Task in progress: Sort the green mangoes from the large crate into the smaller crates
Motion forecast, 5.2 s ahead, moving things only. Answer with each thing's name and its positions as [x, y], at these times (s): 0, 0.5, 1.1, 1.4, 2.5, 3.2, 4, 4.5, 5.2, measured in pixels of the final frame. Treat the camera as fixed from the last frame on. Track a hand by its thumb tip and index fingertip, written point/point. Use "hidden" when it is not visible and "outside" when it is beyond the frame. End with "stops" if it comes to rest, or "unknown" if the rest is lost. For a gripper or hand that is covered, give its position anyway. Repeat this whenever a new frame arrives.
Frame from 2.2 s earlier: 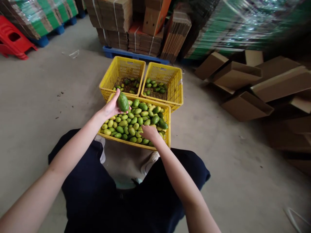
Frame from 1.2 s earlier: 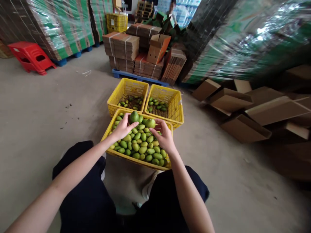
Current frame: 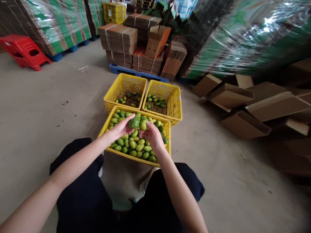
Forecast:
large dark green mango: [134, 123] [143, 130] [152, 128] [148, 126] [149, 126] [153, 120] [152, 121] [153, 128] [150, 130]
small yellow-green mango: [144, 125] [139, 125] [142, 126] [139, 117] [136, 115] [136, 116] [135, 115] [127, 119] [129, 122]
left hand: [136, 113]/[136, 122] [143, 123]/[143, 120] [145, 132]/[144, 123] [143, 123]/[138, 114] [133, 112]/[138, 115] [138, 119]/[134, 108] [133, 113]/[137, 111] [130, 111]/[131, 116] [133, 113]/[134, 118]
right hand: [145, 123]/[143, 123] [141, 121]/[140, 123] [154, 120]/[138, 120] [151, 118]/[144, 121] [148, 118]/[149, 122] [148, 119]/[150, 118] [153, 119]/[153, 118] [155, 116]/[151, 121] [150, 118]/[148, 123]

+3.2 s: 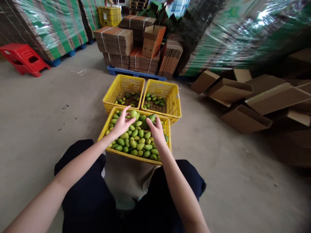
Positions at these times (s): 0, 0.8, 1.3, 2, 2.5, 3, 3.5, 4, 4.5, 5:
large dark green mango: [151, 119] [150, 119] [151, 127] [149, 129] [147, 129] [146, 130] [147, 129] [147, 128] [147, 123] [146, 123]
small yellow-green mango: [134, 115] [134, 115] [125, 118] [128, 121] [128, 122] [128, 122] [125, 121] [132, 121] [134, 118] [135, 120]
left hand: [137, 119]/[132, 108] [131, 112]/[135, 111] [128, 111]/[129, 116] [131, 113]/[133, 117] [134, 113]/[133, 117] [131, 112]/[132, 115] [127, 115]/[129, 115] [132, 116]/[137, 118] [140, 124]/[136, 115] [140, 125]/[139, 118]
right hand: [146, 118]/[148, 117] [151, 117]/[151, 116] [153, 115]/[149, 120] [148, 117]/[146, 122] [147, 117]/[145, 122] [146, 118]/[143, 121] [147, 121]/[142, 120] [146, 122]/[142, 122] [143, 124]/[146, 117] [143, 125]/[144, 118]

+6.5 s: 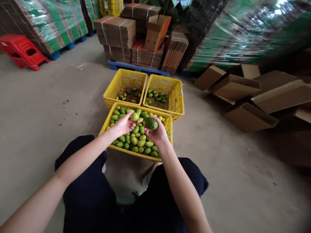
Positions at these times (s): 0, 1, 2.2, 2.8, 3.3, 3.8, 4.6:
large dark green mango: [151, 124] [153, 126] [150, 127] [153, 126] [150, 125] [149, 122] [150, 117]
small yellow-green mango: [135, 116] [129, 117] [127, 119] [127, 119] [128, 119] [130, 117] [138, 115]
left hand: [133, 112]/[137, 118] [133, 107]/[132, 110] [126, 109]/[130, 112] [132, 108]/[132, 112] [127, 111]/[133, 112] [129, 111]/[136, 116] [142, 120]/[138, 106]
right hand: [151, 116]/[148, 119] [151, 116]/[151, 118] [151, 117]/[150, 118] [152, 116]/[151, 120] [151, 119]/[148, 116] [152, 117]/[147, 118] [147, 120]/[152, 112]

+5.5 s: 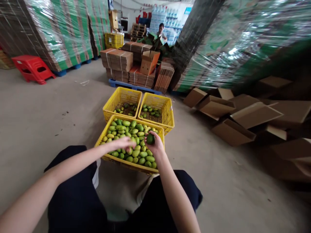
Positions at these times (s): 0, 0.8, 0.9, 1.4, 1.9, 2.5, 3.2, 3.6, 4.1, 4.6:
large dark green mango: [151, 139] [147, 129] [155, 111] hidden hidden hidden hidden hidden hidden hidden
large green mango: hidden hidden hidden hidden hidden [147, 124] [158, 124] [153, 128] [144, 124] [143, 128]
medium light green mango: hidden hidden hidden hidden hidden hidden [141, 132] [143, 120] [136, 123] [136, 123]
left hand: [137, 147]/[134, 147] [116, 149]/[116, 146] [116, 150]/[115, 147] [116, 148]/[116, 144] [115, 142]/[115, 138] [136, 138]/[137, 139] [139, 134]/[141, 131] [144, 127]/[143, 121] [139, 127]/[139, 120] [136, 119]/[138, 121]
right hand: [149, 131]/[150, 133] [150, 121]/[147, 123] [158, 114]/[155, 116] [128, 133]/[128, 129] [126, 124]/[129, 122] [146, 121]/[147, 126] [158, 119]/[156, 122] [147, 129]/[151, 127] [139, 127]/[143, 120] [144, 120]/[143, 123]

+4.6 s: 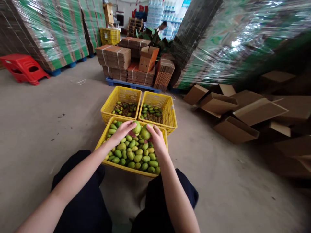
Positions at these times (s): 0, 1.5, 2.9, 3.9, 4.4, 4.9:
large green mango: [145, 133] [148, 127] [147, 136] [149, 134] [143, 137] [146, 136]
medium light green mango: [137, 127] [127, 127] [126, 130] stops
left hand: [137, 124]/[139, 125] [128, 118]/[132, 122] [126, 121]/[131, 124] [130, 125]/[130, 126] [126, 127]/[132, 125] [125, 127]/[133, 126]
right hand: [146, 124]/[145, 127] [150, 122]/[148, 123] [146, 126]/[144, 128] [148, 125]/[147, 129] [140, 127]/[141, 130] [146, 129]/[142, 128]

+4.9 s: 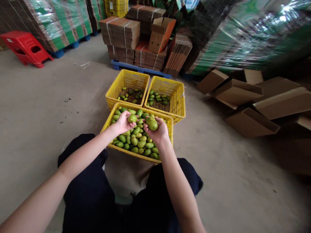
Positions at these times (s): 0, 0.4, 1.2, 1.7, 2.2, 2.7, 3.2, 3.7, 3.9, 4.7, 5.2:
large green mango: [152, 124] [149, 121] [150, 116] [150, 116] [152, 116] [152, 124] [151, 122] [150, 123] [151, 123] [150, 124] [149, 125]
medium light green mango: [133, 118] [137, 117] [139, 113] [139, 115] [140, 112] [131, 116] [130, 115] [128, 115] [130, 116] stops
left hand: [131, 114]/[138, 114] [135, 113]/[141, 114] [143, 119]/[139, 106] [142, 119]/[142, 112] [143, 118]/[142, 108] [136, 108]/[136, 110] [132, 106]/[136, 110] [130, 109]/[132, 110] [130, 109]/[134, 110] stops
right hand: [153, 117]/[149, 116] [150, 116]/[147, 115] [145, 118]/[150, 110] [146, 120]/[150, 112] [146, 119]/[152, 112] [151, 112]/[150, 117] [155, 110]/[148, 116] [153, 112]/[145, 117] [153, 113]/[147, 118] [151, 111]/[147, 116] [150, 115]/[146, 116]

